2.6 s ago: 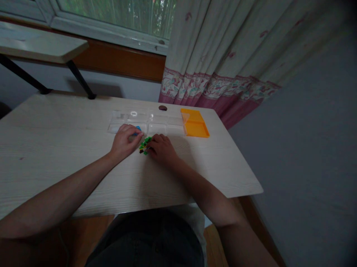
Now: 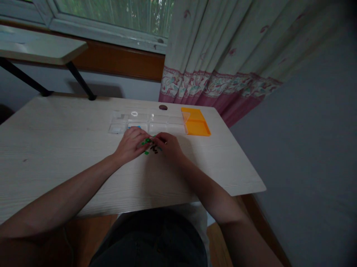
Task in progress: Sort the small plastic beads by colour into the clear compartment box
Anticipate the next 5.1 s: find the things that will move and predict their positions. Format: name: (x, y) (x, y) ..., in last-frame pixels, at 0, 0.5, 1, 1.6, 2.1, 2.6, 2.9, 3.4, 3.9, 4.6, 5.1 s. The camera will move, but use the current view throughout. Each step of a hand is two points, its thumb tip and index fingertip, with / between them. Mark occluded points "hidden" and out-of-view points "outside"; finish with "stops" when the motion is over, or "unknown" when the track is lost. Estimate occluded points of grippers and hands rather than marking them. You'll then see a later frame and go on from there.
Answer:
left hand: (149, 144)/(151, 139) (150, 145)/(150, 142) (149, 145)/(150, 144) (134, 126)/(133, 128) (132, 126)/(133, 124) (147, 140)/(147, 142) (151, 149)/(149, 148) (152, 156)/(152, 155) (150, 149)/(154, 148) stops
right hand: (153, 138)/(153, 143) (151, 140)/(153, 147) (154, 138)/(155, 145) (158, 132)/(158, 141) (158, 132)/(158, 141) (158, 141)/(159, 141) (164, 148)/(162, 148) (164, 149)/(161, 150) (163, 148)/(161, 148) (162, 148)/(159, 147) (160, 150)/(159, 148)

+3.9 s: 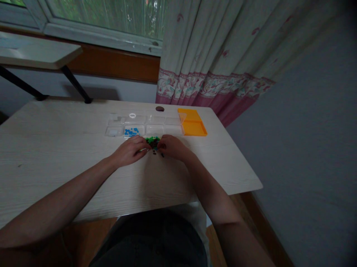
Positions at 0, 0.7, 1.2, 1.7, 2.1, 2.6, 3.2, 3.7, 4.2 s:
left hand: (148, 151)/(152, 149) (146, 150)/(151, 148) (146, 149)/(150, 148) (146, 148)/(150, 147) (146, 148)/(150, 147) (146, 148)/(150, 147) (146, 148)/(150, 146) (147, 146)/(150, 138) (145, 144)/(145, 142)
right hand: (160, 149)/(158, 149) (159, 150)/(156, 149) (157, 151)/(156, 149) (155, 150)/(155, 147) (155, 150)/(154, 148) (156, 150)/(154, 149) (156, 147)/(153, 148) (150, 142)/(150, 143) (150, 141)/(148, 143)

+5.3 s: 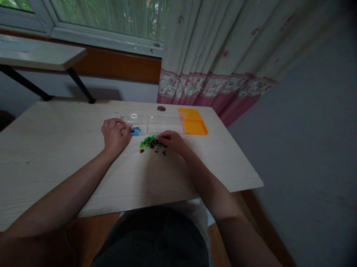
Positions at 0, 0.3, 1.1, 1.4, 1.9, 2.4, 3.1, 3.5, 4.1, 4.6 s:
left hand: (131, 125)/(128, 129) (130, 125)/(127, 129) (146, 144)/(139, 149) (147, 147)/(144, 151) (146, 144)/(140, 149) (148, 144)/(148, 140) (148, 144)/(150, 141) (144, 136)/(144, 135) (140, 132)/(139, 133) (140, 132)/(139, 133)
right hand: (157, 138)/(156, 139) (161, 148)/(157, 147) (161, 145)/(159, 146) (162, 142)/(159, 143) (162, 141)/(159, 141) (157, 141)/(156, 141) (152, 141)/(150, 141) (161, 144)/(158, 144) (168, 151)/(164, 150) (167, 150)/(163, 150)

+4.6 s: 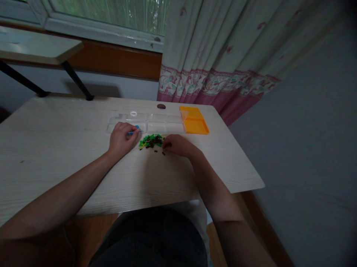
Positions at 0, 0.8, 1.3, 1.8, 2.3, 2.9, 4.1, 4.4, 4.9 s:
small blue bead: hidden hidden hidden hidden hidden hidden (146, 137) (145, 135) (130, 126)
left hand: (139, 131)/(138, 132) (129, 126)/(128, 127) (136, 129)/(138, 128) (146, 139)/(148, 139) (149, 144)/(152, 140) (149, 144)/(153, 140) (146, 138)/(147, 137) (144, 137)/(146, 136) (130, 126)/(129, 126)
right hand: (166, 149)/(162, 150) (165, 148)/(163, 148) (165, 148)/(163, 148) (163, 143)/(161, 143) (154, 140)/(154, 139) (151, 143)/(149, 141) (150, 140)/(144, 136) (155, 136)/(148, 131) (165, 133)/(160, 130)

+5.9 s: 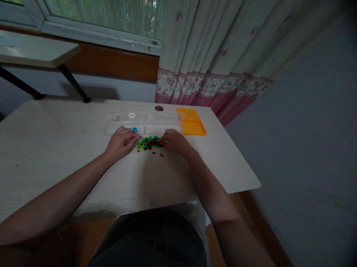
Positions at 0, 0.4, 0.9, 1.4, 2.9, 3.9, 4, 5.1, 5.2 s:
left hand: (138, 138)/(140, 138) (138, 139)/(140, 139) (143, 146)/(145, 144) (142, 144)/(143, 144) (149, 153)/(156, 145) (147, 147)/(146, 144) (146, 146)/(146, 144) (127, 129)/(126, 129) (128, 129)/(126, 129)
right hand: (163, 143)/(159, 143) (162, 144)/(158, 143) (163, 143)/(160, 144) (163, 142)/(161, 142) (163, 138)/(158, 138) (146, 142)/(149, 148) (147, 141)/(148, 148) (160, 145)/(158, 145) (160, 145)/(157, 145)

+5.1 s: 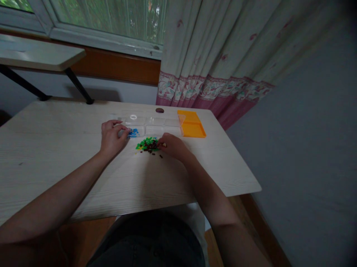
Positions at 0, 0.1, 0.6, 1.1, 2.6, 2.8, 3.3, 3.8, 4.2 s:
left hand: (128, 130)/(127, 130) (129, 130)/(127, 130) (128, 131)/(128, 130) (136, 136)/(136, 134) (128, 130)/(128, 130) stops
right hand: (160, 146)/(158, 146) (160, 146)/(157, 146) (159, 146)/(156, 147) (159, 144)/(157, 144) (163, 137)/(162, 138) (163, 139)/(161, 141) (165, 141)/(164, 142) (165, 139)/(164, 140) (163, 137)/(163, 139)

